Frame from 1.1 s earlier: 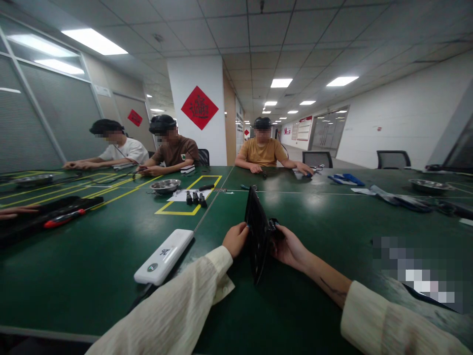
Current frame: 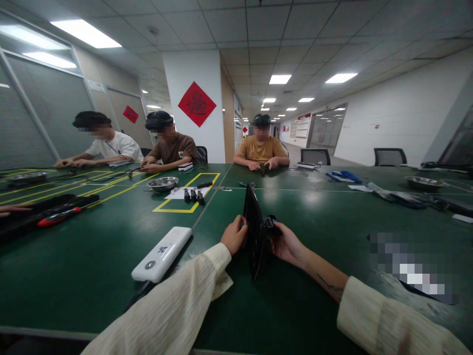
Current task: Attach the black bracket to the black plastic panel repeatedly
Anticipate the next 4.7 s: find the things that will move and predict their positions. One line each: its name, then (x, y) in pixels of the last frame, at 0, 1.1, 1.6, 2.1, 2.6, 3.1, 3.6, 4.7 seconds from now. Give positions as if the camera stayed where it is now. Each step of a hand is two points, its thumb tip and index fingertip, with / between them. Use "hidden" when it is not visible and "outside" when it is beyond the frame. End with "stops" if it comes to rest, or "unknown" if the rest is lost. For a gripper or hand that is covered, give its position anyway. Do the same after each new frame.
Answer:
left hand: (246, 225)/(246, 226) (247, 221)/(246, 232) (249, 222)/(249, 234) stops

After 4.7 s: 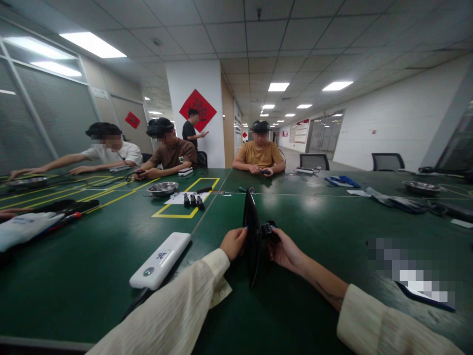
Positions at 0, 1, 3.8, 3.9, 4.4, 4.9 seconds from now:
black plastic panel: (252, 237) (250, 237) (254, 247) (254, 246) (250, 255) (247, 255)
black bracket: (268, 232) (267, 232) (270, 223) (270, 223) (256, 228) (254, 226)
right hand: (270, 228)/(269, 242) (270, 228)/(265, 238) (266, 232)/(260, 227) (266, 232)/(261, 227) (256, 241)/(255, 226) (257, 265)/(249, 243)

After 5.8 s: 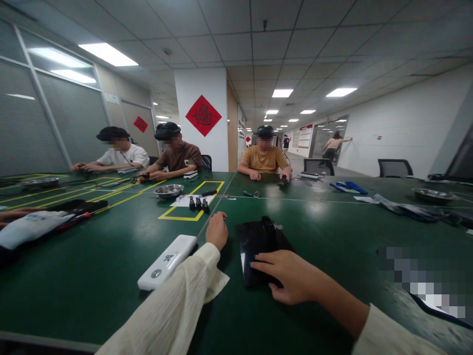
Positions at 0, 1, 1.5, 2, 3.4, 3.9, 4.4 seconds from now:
black plastic panel: (265, 251) (281, 243) (285, 241) (301, 236) (351, 229) (360, 230) (368, 232)
black bracket: (270, 228) (279, 222) (284, 221) (301, 219) (351, 213) (360, 215) (370, 216)
left hand: (221, 221)/(226, 218) (229, 224)/(233, 221) (228, 223)/(232, 220) (229, 224)/(232, 221) (231, 227)/(234, 224) stops
right hand: (271, 288)/(250, 269) (260, 268)/(258, 264) (269, 260)/(262, 242) (284, 248)/(280, 236) (330, 225)/(326, 222) unknown

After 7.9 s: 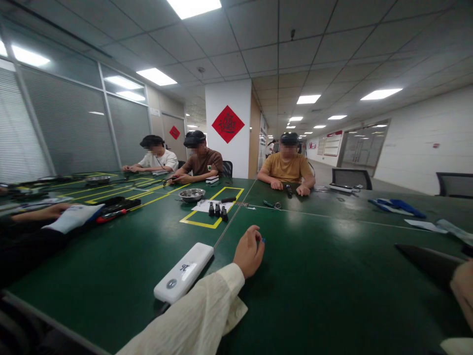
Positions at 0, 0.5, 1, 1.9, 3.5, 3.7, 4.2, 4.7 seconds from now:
black plastic panel: (442, 268) (442, 268) (442, 268) (442, 268) hidden (451, 255) (325, 252) (322, 269)
black bracket: hidden hidden (372, 230) (264, 275) stops
left hand: (262, 241)/(261, 230) (266, 243)/(266, 235) (261, 247)/(265, 237) (243, 231)/(241, 224) (247, 237)/(248, 230) (247, 236)/(249, 230) (247, 235)/(251, 230) (251, 238)/(256, 234)

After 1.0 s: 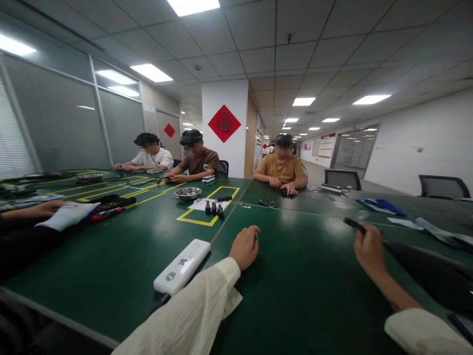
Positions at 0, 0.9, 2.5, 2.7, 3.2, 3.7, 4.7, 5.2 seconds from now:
black plastic panel: (438, 276) (438, 276) hidden (420, 247) (313, 245) (309, 260) (310, 275) (310, 275)
black bracket: (356, 227) (257, 268) stops
left hand: (255, 243)/(259, 234) (238, 229)/(237, 222) (242, 233)/(243, 228) (242, 233)/(244, 227) (242, 232)/(246, 228) (246, 235)/(251, 231) stops
right hand: (355, 232)/(355, 224) (294, 254)/(285, 241) unknown

